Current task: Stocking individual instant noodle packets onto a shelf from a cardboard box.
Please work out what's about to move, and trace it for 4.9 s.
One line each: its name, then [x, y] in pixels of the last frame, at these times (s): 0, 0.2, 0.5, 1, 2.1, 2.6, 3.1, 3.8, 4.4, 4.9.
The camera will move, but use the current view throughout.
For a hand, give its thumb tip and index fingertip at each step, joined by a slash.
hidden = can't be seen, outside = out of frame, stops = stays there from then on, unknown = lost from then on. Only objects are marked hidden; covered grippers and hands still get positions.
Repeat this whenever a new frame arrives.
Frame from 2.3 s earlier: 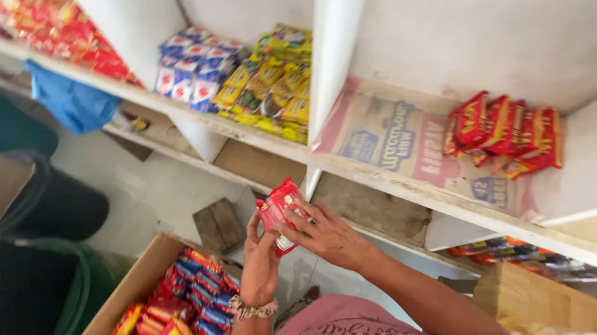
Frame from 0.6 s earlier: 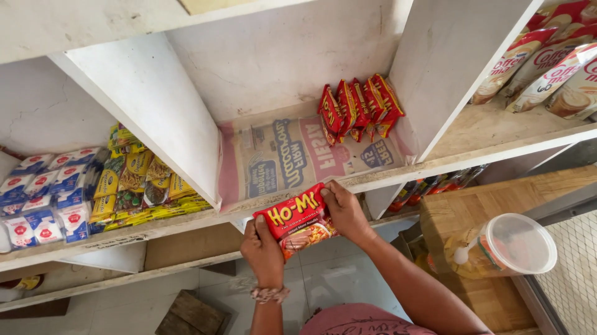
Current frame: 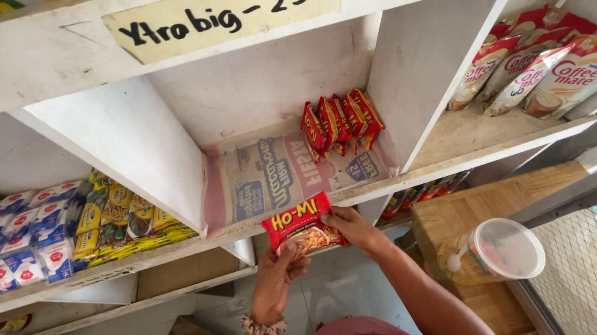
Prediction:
red Ho-Mi noodle packet: [303, 226] [307, 197] [297, 154] [302, 137] [302, 133] [297, 134] [305, 134] stops
left hand: [288, 243]/[295, 237] [279, 208]/[288, 201] [276, 150]/[280, 146] [288, 131]/[289, 127] [285, 126]/[290, 117] [276, 131]/[278, 124] [173, 324]/[167, 313] outside outside outside
right hand: [324, 218]/[317, 220] [332, 194]/[324, 193] [311, 173]/[315, 167] [313, 168]/[314, 169] [332, 170]/[331, 163] [328, 170]/[328, 166] [332, 170]/[333, 168] [343, 168]/[338, 168] [337, 168]/[332, 168] [318, 244]/[311, 232]

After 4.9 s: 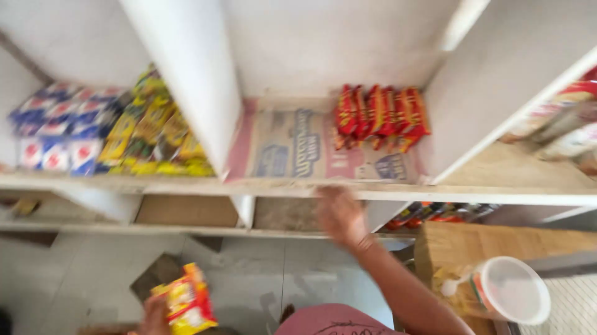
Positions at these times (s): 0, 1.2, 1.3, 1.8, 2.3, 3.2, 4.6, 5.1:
red and yellow Ho-Mi noodle packet: [187, 300] [316, 226] [313, 226] [296, 222] [298, 224] [322, 160] [325, 115] [328, 114]
left hand: [183, 319]/[185, 312] [294, 217]/[297, 211] [289, 217]/[291, 211] [269, 217]/[271, 221] [265, 222]/[268, 223] [301, 129]/[301, 126] [333, 115]/[322, 101] [334, 108]/[319, 102]
right hand: [324, 211]/[321, 197] [343, 206]/[338, 203] [341, 207]/[338, 202] [326, 203]/[323, 196] [330, 190]/[323, 191] [344, 183]/[349, 182] [337, 158]/[336, 152] [349, 170]/[352, 169]

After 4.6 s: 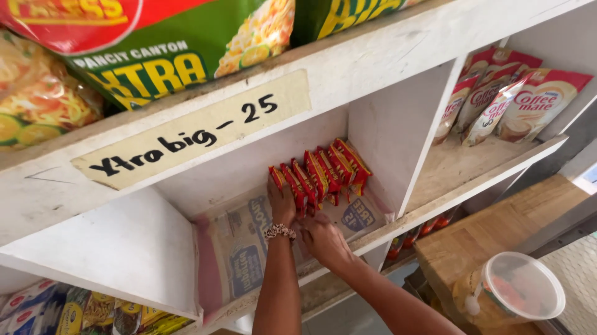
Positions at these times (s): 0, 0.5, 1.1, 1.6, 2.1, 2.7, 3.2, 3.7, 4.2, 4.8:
red and yellow Ho-Mi noodle packet: [279, 184] [281, 183] [280, 189] [289, 198] stops
red Ho-Mi noodle packet: hidden hidden hidden hidden hidden outside outside outside [310, 299] [312, 312]
left hand: [286, 182]/[270, 172] [283, 177]/[268, 174] [267, 184]/[256, 177] outside outside outside outside unknown
right hand: [304, 229]/[301, 222] [320, 237]/[323, 233] [320, 237]/[323, 231] [322, 234]/[321, 229] [356, 211]/[353, 214] [361, 209]/[358, 213] [330, 234]/[330, 230] outside [327, 308]/[322, 284] [343, 287]/[343, 291]

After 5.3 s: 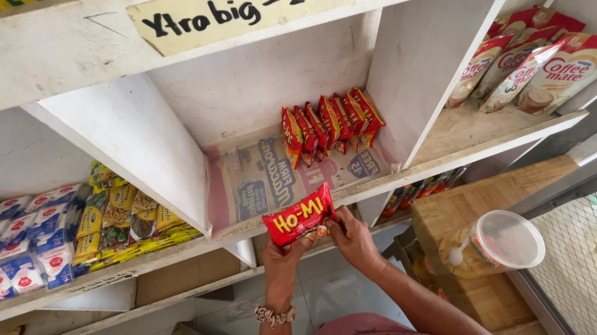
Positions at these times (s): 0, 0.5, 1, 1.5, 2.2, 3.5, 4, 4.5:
red Ho-Mi noodle packet: [300, 219] [296, 202] [277, 146] [281, 141] [285, 140] [283, 146] stops
left hand: [296, 235]/[289, 223] [268, 197]/[275, 192] [264, 141]/[267, 136] [263, 135]/[266, 135] [275, 133]/[279, 124] [256, 152]/[260, 149] outside outside
right hand: [326, 224]/[330, 226] [321, 212]/[324, 211] [290, 171]/[290, 169] [293, 172]/[294, 172] [311, 182]/[310, 176] [311, 186]/[311, 184] [319, 181]/[313, 181] [335, 176]/[330, 179]

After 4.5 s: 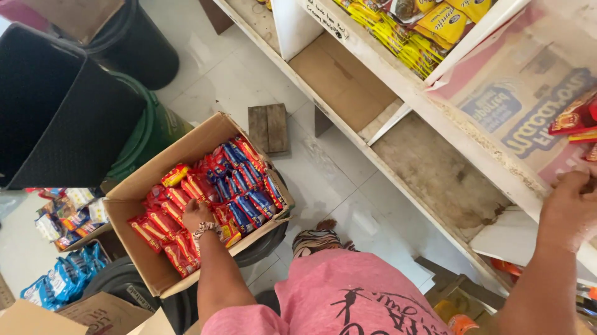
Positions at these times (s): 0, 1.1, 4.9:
red Ho-Mi noodle packet: [197, 189] [317, 149] [502, 240]
left hand: [199, 202]/[194, 202] [294, 164]/[301, 164] unknown
right hand: [579, 185]/[565, 181] [420, 195]/[436, 171] [554, 256]/[522, 252]

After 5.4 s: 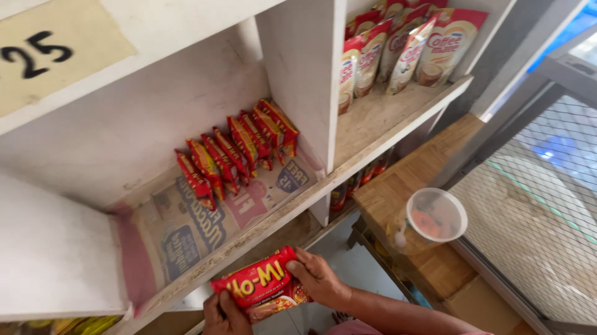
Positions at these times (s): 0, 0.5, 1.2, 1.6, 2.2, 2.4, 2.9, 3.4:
red Ho-Mi noodle packet: [262, 284] [174, 208] [184, 190] [182, 186] [196, 175] [189, 178] [187, 182] [179, 183]
left hand: [217, 300]/[217, 293] [153, 194]/[159, 191] [160, 197]/[161, 187] [175, 182]/[180, 175] [184, 175]/[185, 169] [180, 176]/[181, 171] [162, 182]/[182, 175] [166, 187]/[183, 176]
right hand: [290, 263]/[287, 270] [202, 241]/[204, 234] [202, 212]/[203, 204] [202, 216]/[202, 206] [273, 243]/[271, 239] [275, 249]/[271, 243] [289, 242]/[287, 234] [294, 246]/[290, 238]

